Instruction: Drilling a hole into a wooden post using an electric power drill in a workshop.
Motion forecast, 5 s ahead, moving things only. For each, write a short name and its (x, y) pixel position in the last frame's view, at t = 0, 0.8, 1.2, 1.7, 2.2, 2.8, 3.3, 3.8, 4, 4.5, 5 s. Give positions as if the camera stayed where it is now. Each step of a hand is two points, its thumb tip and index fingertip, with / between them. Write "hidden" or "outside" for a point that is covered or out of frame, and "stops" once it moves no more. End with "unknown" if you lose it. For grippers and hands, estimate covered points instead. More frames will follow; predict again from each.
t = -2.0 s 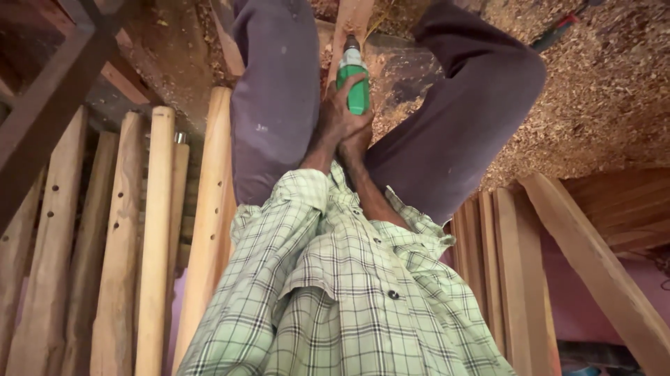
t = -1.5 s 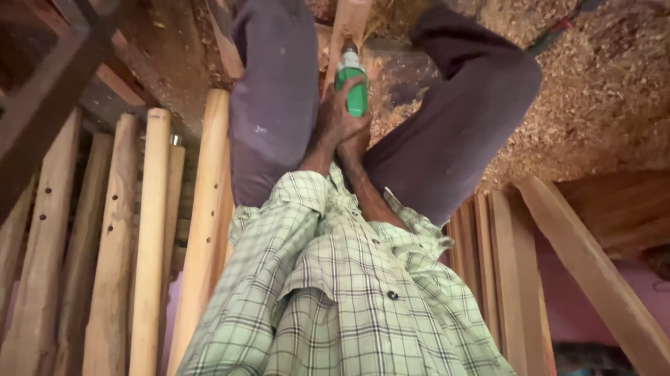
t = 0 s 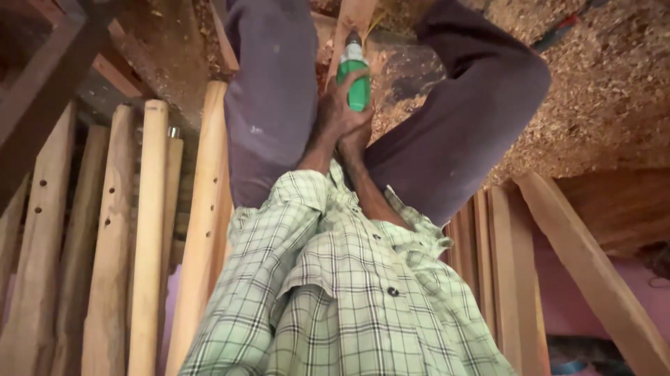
left hand: (371, 108)/(366, 74) (370, 108)/(361, 74) (370, 109)/(362, 75) (368, 107)/(361, 75) (368, 104)/(360, 73) (370, 106)/(365, 74) (369, 106)/(362, 69) (365, 102)/(356, 68) (364, 103)/(353, 70) (368, 106)/(355, 74) (359, 81)/(362, 87)
right hand: (340, 112)/(363, 101) (340, 115)/(363, 105) (336, 117)/(361, 108) (335, 115)/(360, 105) (338, 110)/(356, 102) (343, 117)/(361, 107) (343, 112)/(363, 102) (338, 117)/(357, 109) (340, 121)/(356, 110) (339, 123)/(353, 111) (335, 125)/(366, 102)

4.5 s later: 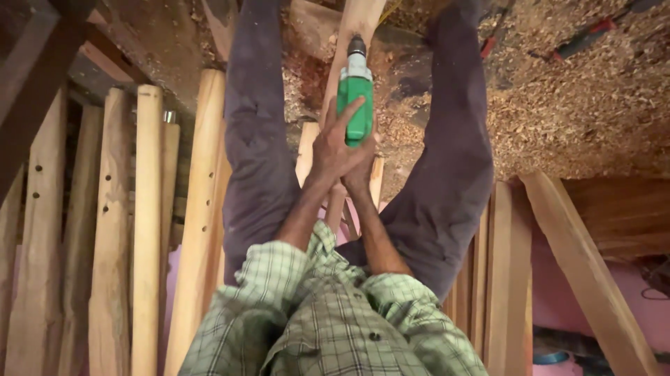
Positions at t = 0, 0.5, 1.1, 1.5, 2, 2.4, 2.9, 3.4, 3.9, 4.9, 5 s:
green electric power drill: (356, 92) (352, 101) (354, 99) (355, 100) (354, 100) (357, 99) (357, 101) (368, 99) stops
left hand: (370, 134)/(357, 95) (362, 97)/(365, 100) (362, 98)/(362, 97) (364, 103)/(363, 102) (364, 100)/(365, 99) (364, 99)/(363, 97) (371, 96)/(369, 100) (384, 103)/(357, 82) (383, 101)/(351, 82) (383, 103)/(349, 76) (382, 102)/(349, 73)
right hand: (336, 139)/(354, 123) (332, 145)/(369, 118) (332, 148)/(371, 117) (338, 149)/(373, 119) (337, 148)/(370, 121) (338, 151)/(372, 119) (338, 150)/(373, 124) (347, 155)/(378, 136) (343, 155)/(367, 137) (343, 157)/(351, 146) (343, 156)/(352, 145)

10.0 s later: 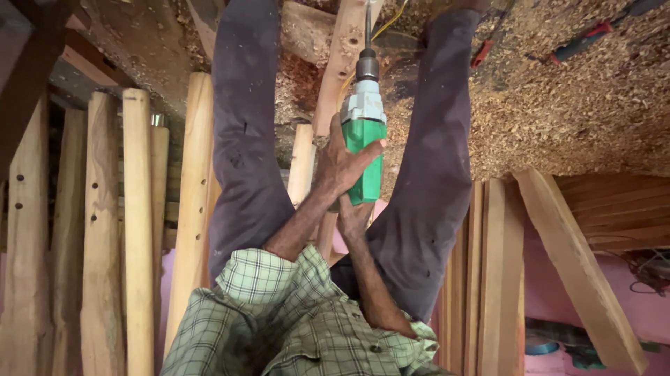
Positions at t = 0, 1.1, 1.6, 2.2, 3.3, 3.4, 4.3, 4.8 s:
green electric power drill: (364, 129) (365, 123) (371, 126) (367, 126) (359, 119) (356, 118) (361, 114) (363, 120)
left hand: (381, 146)/(343, 110) (377, 124)/(347, 105) (392, 173)/(361, 113) (381, 164)/(355, 114) (376, 163)/(357, 113) (377, 162)/(356, 115) (377, 168)/(364, 123) (376, 164)/(366, 125)
right hand: (340, 191)/(352, 172) (337, 181)/(379, 154) (347, 167)/(371, 150) (348, 167)/(373, 152) (344, 149)/(366, 131) (343, 151)/(368, 131) (343, 139)/(364, 133) (340, 146)/(359, 139)

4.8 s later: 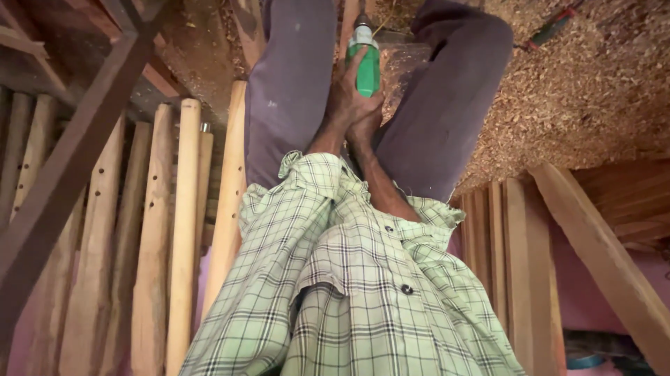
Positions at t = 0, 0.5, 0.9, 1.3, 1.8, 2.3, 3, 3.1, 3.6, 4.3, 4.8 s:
right hand: (348, 92)/(364, 88) (351, 91)/(368, 85) (349, 91)/(371, 83) (348, 91)/(368, 84) (349, 93)/(372, 85) (349, 91)/(367, 84) (350, 90)/(371, 82) (352, 88)/(371, 78) (348, 90)/(371, 76) (350, 88)/(372, 76) (351, 88)/(366, 81)

